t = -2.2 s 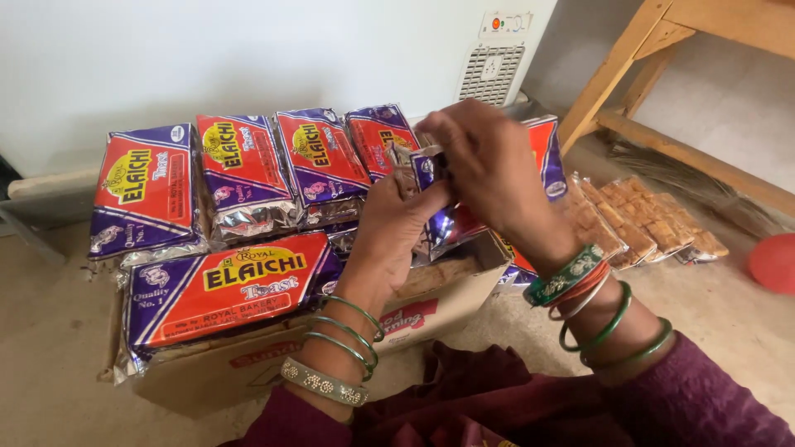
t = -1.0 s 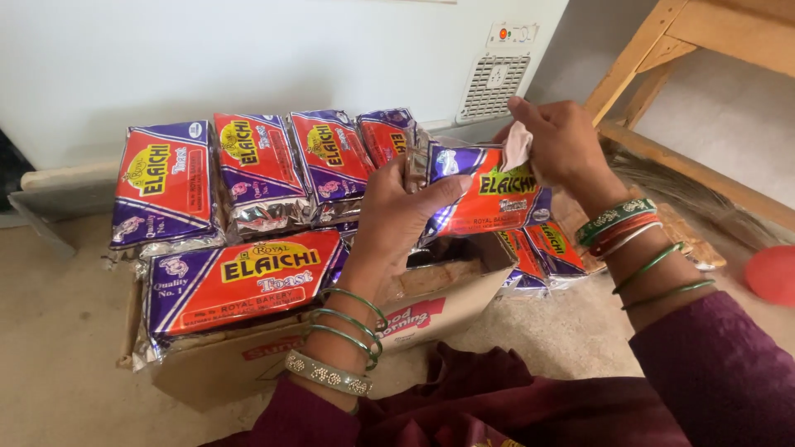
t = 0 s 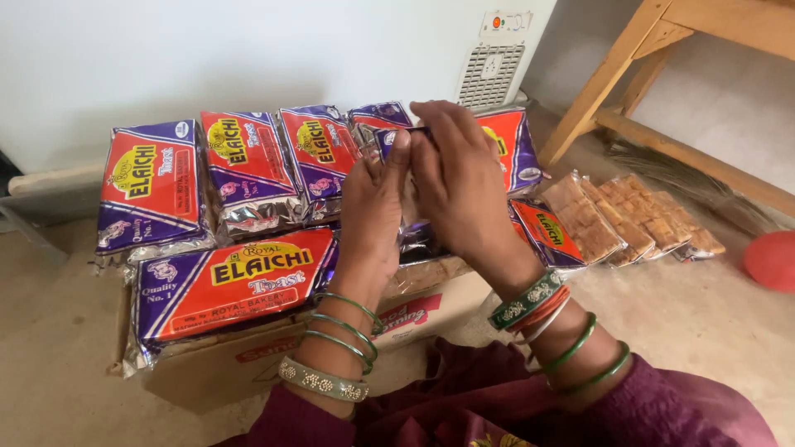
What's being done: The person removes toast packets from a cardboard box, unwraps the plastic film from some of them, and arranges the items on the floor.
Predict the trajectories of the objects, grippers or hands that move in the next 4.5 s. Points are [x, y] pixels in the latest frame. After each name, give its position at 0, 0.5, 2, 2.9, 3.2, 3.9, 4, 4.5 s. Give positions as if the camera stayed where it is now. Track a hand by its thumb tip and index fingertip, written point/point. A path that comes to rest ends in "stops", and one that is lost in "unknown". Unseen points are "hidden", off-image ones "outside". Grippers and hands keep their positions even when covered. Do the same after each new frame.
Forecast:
red and purple Elaichi toast packet: [466, 168] [452, 171] [466, 179] [480, 194] [488, 164] [454, 193] [489, 179] [467, 177]
small pale wiping cloth: [481, 149] [466, 152] [483, 134] [548, 170] [599, 164] [554, 157] [548, 156] [512, 151]
left hand: [402, 138]/[393, 182] [411, 146]/[406, 159] [410, 158]/[400, 154] [392, 134]/[407, 117] [380, 137]/[376, 153] [445, 191]/[450, 156] [443, 188]/[447, 171] [446, 204]/[445, 183]
right hand: [420, 142]/[424, 110] [488, 121]/[477, 103] [493, 144]/[482, 152] [552, 137]/[540, 138] [647, 101]/[616, 138] [458, 164]/[457, 156] [443, 178]/[433, 165] [494, 152]/[507, 128]

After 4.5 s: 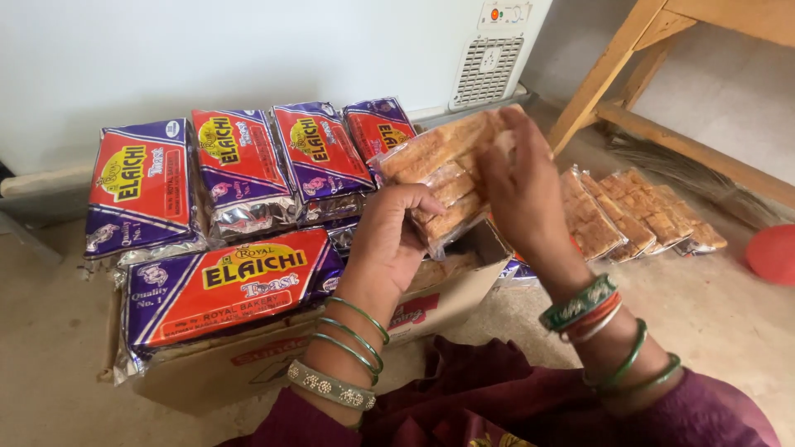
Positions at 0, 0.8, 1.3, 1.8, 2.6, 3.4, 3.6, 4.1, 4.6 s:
red and purple Elaichi toast packet: [457, 171] [446, 183] [419, 88] [453, 16] [486, 136] [439, 119] [436, 115] [437, 136] [437, 136]
small pale wiping cloth: [503, 143] [449, 119] outside outside [552, 105] [470, 114] [470, 116] hidden hidden
left hand: [435, 199]/[435, 178] [447, 207]/[447, 149] [383, 127]/[389, 21] [479, 35]/outside [465, 186]/[490, 124] [469, 190]/[444, 129] [457, 187]/[444, 135] [554, 175]/[556, 145] [509, 200]/[502, 198]
right hand: [484, 144]/[498, 119] [436, 124]/[419, 121] outside outside [519, 122]/[527, 108] [443, 132]/[464, 113] [446, 125]/[467, 115] [525, 172]/[532, 177] [528, 277]/[522, 213]

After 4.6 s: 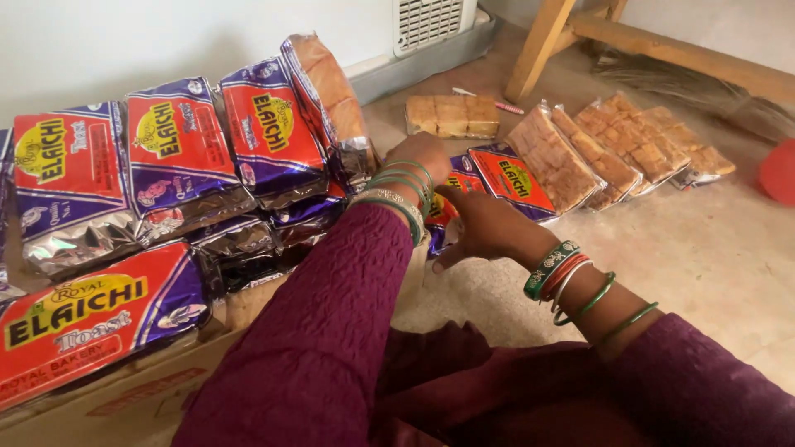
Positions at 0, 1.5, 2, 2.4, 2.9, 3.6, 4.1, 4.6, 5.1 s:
small pale wiping cloth: hidden [462, 224] [489, 190] [538, 157] [528, 106] hidden hidden [375, 94] [303, 113]
red and purple Elaichi toast packet: [450, 205] [449, 202] [447, 162] [440, 113] [383, 180] [330, 211] [363, 177] [336, 211] [329, 222]
left hand: [434, 170]/[430, 166] [448, 150]/[404, 157] [440, 90]/[414, 94] [404, 45]/[365, 39] [284, 191]/[282, 167] [233, 203]/[248, 188] [216, 193]/[254, 179] [246, 224]/[258, 212] [226, 241]/[241, 194]
right hand: [440, 270]/[439, 188] [452, 261]/[454, 187] [473, 225]/[472, 153] [515, 196]/[502, 111] [503, 122]/[498, 77] [309, 170]/[294, 132] [181, 218]/[144, 142] [326, 86]/[364, 103] [341, 112]/[351, 130]

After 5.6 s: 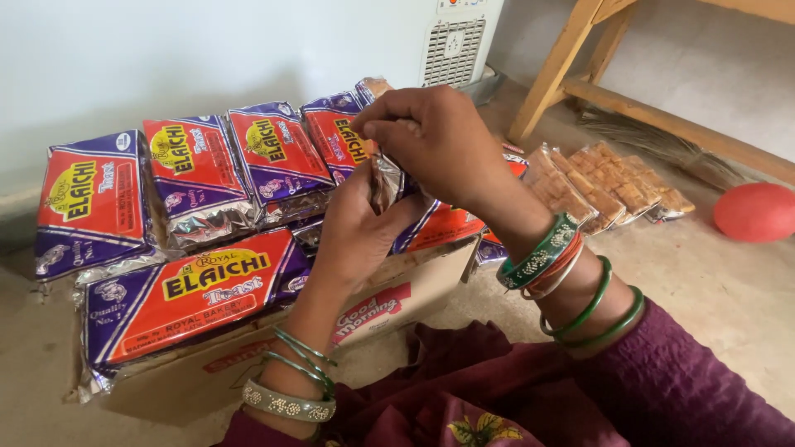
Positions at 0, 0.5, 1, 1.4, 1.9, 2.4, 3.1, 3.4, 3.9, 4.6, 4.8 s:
small pale wiping cloth: [407, 125] hidden hidden hidden [515, 108] [576, 133] [406, 165] [441, 100] [390, 181] [382, 150] [418, 122]
red and purple Elaichi toast packet: [437, 205] [439, 187] [417, 175] [441, 157] [432, 163] [458, 121] [424, 118] [409, 158] [411, 128] [434, 167] [423, 182]
left hand: [427, 194]/[417, 168] [409, 171]/[398, 148] [374, 159]/[369, 158] [367, 164]/[366, 165] [376, 163]/[368, 154] [384, 141]/[357, 128] [356, 128]/[394, 131] [366, 150]/[390, 139] [355, 152]/[371, 124] [404, 213]/[400, 179] [401, 216]/[399, 164]
right hand: [380, 127]/[368, 122] [469, 116]/[456, 113] [453, 121]/[442, 98] [391, 160]/[374, 134] [512, 104]/[500, 95] [560, 54]/[542, 66] [382, 159]/[380, 116] [419, 93]/[451, 80] [366, 163]/[346, 120] [379, 144]/[352, 126] [407, 128]/[385, 114]

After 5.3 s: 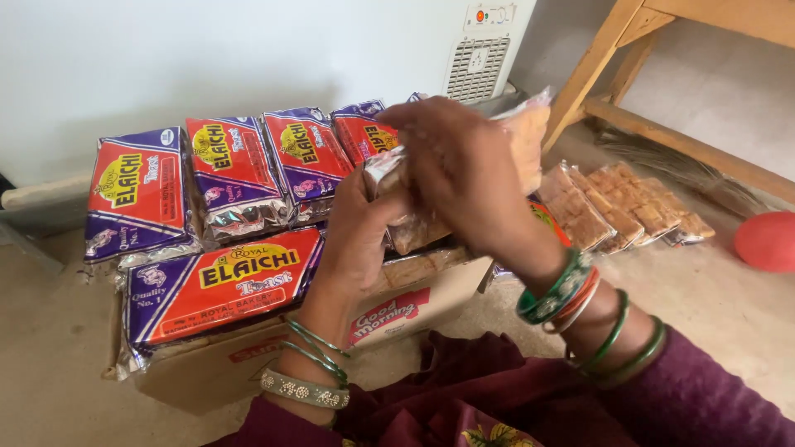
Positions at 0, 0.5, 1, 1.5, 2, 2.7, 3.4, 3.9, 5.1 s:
small pale wiping cloth: [440, 141] [427, 153] [413, 166] [387, 165] [459, 112] [521, 171] [525, 237] [520, 231] [492, 228]
red and purple Elaichi toast packet: [462, 168] [449, 173] [441, 163] [440, 146] [411, 143] [419, 187] [420, 223] [419, 235] [407, 239]
left hand: [416, 191]/[409, 188] [408, 183]/[413, 167] [381, 164]/[396, 146] [366, 159]/[379, 161] [348, 147]/[371, 133] [364, 202]/[342, 157] [354, 252]/[370, 205] [389, 295]/[377, 241] [365, 281]/[379, 223]
right hand: [420, 141]/[395, 122] [504, 74]/[489, 71] [433, 155]/[419, 135] [411, 155]/[417, 132] [485, 100]/[481, 96] [494, 166]/[484, 151] [491, 192]/[476, 194] [491, 237]/[485, 206] [481, 251]/[485, 226]

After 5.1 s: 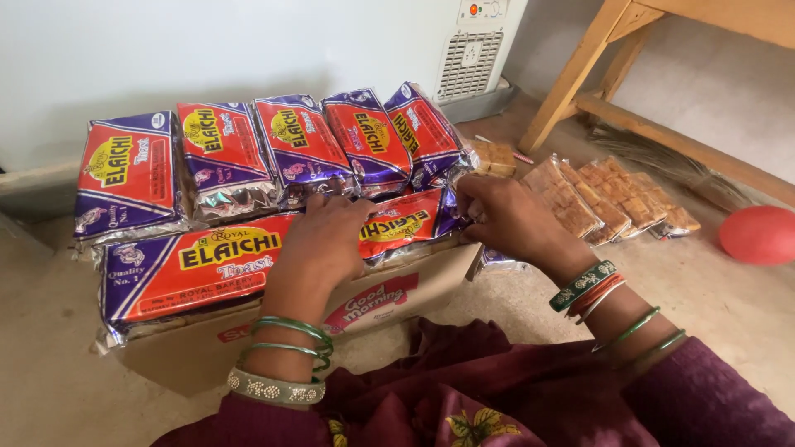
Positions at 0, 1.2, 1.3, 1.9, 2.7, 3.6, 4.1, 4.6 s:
small pale wiping cloth: [476, 211] [464, 202] [460, 208] [440, 240] [582, 151] [530, 250] [538, 234] [580, 200]
red and purple Elaichi toast packet: [397, 227] [396, 237] [396, 238] [385, 243] [373, 248] stops
red and purple Elaichi toast packet: [501, 244] [501, 244] [501, 244] [501, 244] [501, 244] [506, 202] [517, 191] [568, 150]
left hand: [353, 263]/[367, 207] [352, 276]/[357, 214] [350, 277]/[356, 210] [348, 276]/[351, 221] [534, 135]/[517, 103] [523, 198]/[479, 215] [532, 178]/[488, 189] [574, 152]/[534, 140]
right hand: [466, 234]/[470, 209] [463, 225]/[446, 205] [441, 234]/[423, 205] [404, 260]/[372, 227] [570, 131]/[557, 115] [512, 227]/[528, 229] [527, 208]/[527, 208] [572, 171]/[561, 171]

